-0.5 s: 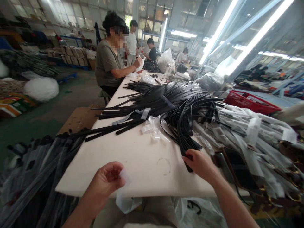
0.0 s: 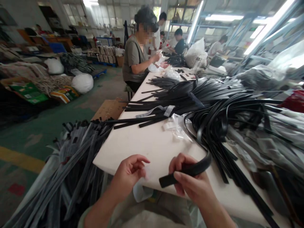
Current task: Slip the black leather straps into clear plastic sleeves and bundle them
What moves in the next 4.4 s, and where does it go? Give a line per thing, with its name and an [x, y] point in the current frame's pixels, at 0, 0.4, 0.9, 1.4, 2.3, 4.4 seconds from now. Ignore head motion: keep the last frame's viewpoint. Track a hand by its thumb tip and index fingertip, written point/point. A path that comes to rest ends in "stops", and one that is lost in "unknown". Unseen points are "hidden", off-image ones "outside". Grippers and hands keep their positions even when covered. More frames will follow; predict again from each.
black leather strap: [207, 158] [214, 159] [205, 154] [200, 145] [199, 170] [157, 185]
clear plastic sleeve: [140, 192] [140, 192] [146, 191] [154, 185] [150, 198] [150, 188]
left hand: [148, 171]/[149, 164] [148, 174]/[149, 162] [151, 177]/[153, 162] [154, 184]/[157, 165] [156, 205]/[155, 212] [160, 214]/[156, 193]
right hand: [175, 175]/[179, 174] [169, 168]/[174, 170] [161, 174]/[166, 175] [164, 170]/[153, 169] [190, 169]/[167, 165] [156, 188]/[155, 178]

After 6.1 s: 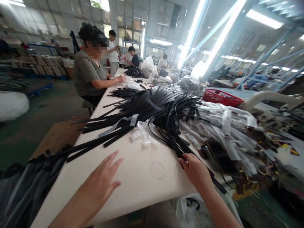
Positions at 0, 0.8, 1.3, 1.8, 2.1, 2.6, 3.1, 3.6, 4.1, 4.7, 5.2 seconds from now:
black leather strap: hidden hidden hidden hidden hidden hidden hidden [145, 147] [128, 144] [145, 149] [141, 159]
clear plastic sleeve: hidden [145, 131] [126, 166] outside outside outside [130, 217] [130, 209] [129, 223] outside [105, 206]
left hand: [115, 175]/[121, 157] [150, 173]/[151, 165] unknown
right hand: [181, 158]/[181, 156] [141, 146]/[136, 141] [139, 129]/[140, 126] [137, 147]/[136, 143] [141, 202]/[124, 226] [141, 207]/[140, 214] [174, 165]/[175, 165] [157, 188]/[162, 192] [129, 190]/[136, 197] [122, 182]/[122, 186] [119, 168]/[119, 177]

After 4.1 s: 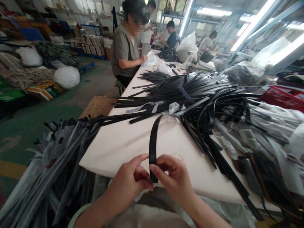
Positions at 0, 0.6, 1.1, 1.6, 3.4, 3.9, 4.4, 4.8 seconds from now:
black leather strap: [156, 125] [171, 135] [165, 143] [139, 137] hidden hidden hidden hidden
clear plastic sleeve: [145, 190] [126, 194] [126, 168] [110, 157] hidden hidden hidden hidden
left hand: [150, 185]/[151, 158] [139, 179]/[137, 149] [135, 160]/[133, 137] [131, 146]/[133, 127] unknown
right hand: [151, 166]/[156, 174] [145, 156]/[144, 159] [144, 144]/[142, 151] [146, 127]/[141, 130] [126, 157]/[123, 150] [197, 156]/[198, 149] [206, 149]/[200, 147] [191, 141]/[187, 133]

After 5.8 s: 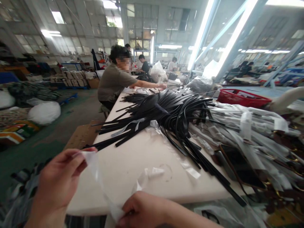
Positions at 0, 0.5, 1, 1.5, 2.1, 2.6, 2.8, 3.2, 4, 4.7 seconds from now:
black leather strap: hidden hidden hidden [188, 128] [157, 141] [159, 138] [160, 136] [149, 136] [147, 141] [138, 157]
clear plastic sleeve: [114, 208] [155, 188] [149, 188] [140, 183] [110, 201] [107, 201] [110, 198] [118, 194] [116, 192] [109, 199]
right hand: outside [164, 159]/[158, 158] [145, 154]/[150, 164] [181, 130]/[187, 131] [152, 145]/[152, 145] [142, 157]/[143, 165] [136, 159]/[137, 167] [129, 161]/[134, 171] [139, 142]/[136, 145] [144, 140]/[137, 144]

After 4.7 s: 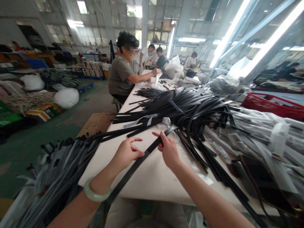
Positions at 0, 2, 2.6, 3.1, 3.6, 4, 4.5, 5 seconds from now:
clear plastic sleeve: hidden hidden [177, 146] [171, 150] [164, 154] [157, 159] [156, 152] [150, 157]
left hand: [146, 154]/[143, 141] [76, 140]/[67, 134] [192, 195]/[196, 165] unknown
right hand: [158, 135]/[150, 137] [192, 170]/[191, 161] [198, 185]/[192, 173] [182, 161]/[178, 149] [167, 150]/[165, 140] [163, 152]/[160, 146] [160, 149]/[159, 140] [191, 147]/[192, 149]

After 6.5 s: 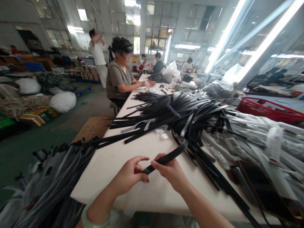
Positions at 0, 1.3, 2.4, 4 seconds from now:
black leather strap: [183, 144] [156, 151] [145, 160] hidden
clear plastic sleeve: [142, 181] [120, 187] [119, 194] hidden
left hand: [148, 178]/[149, 159] [143, 166]/[142, 144] [143, 167]/[141, 142] [101, 137]/[99, 130]
right hand: [150, 161]/[154, 165] [147, 150]/[143, 149] [148, 148]/[141, 146] [179, 159]/[177, 154]

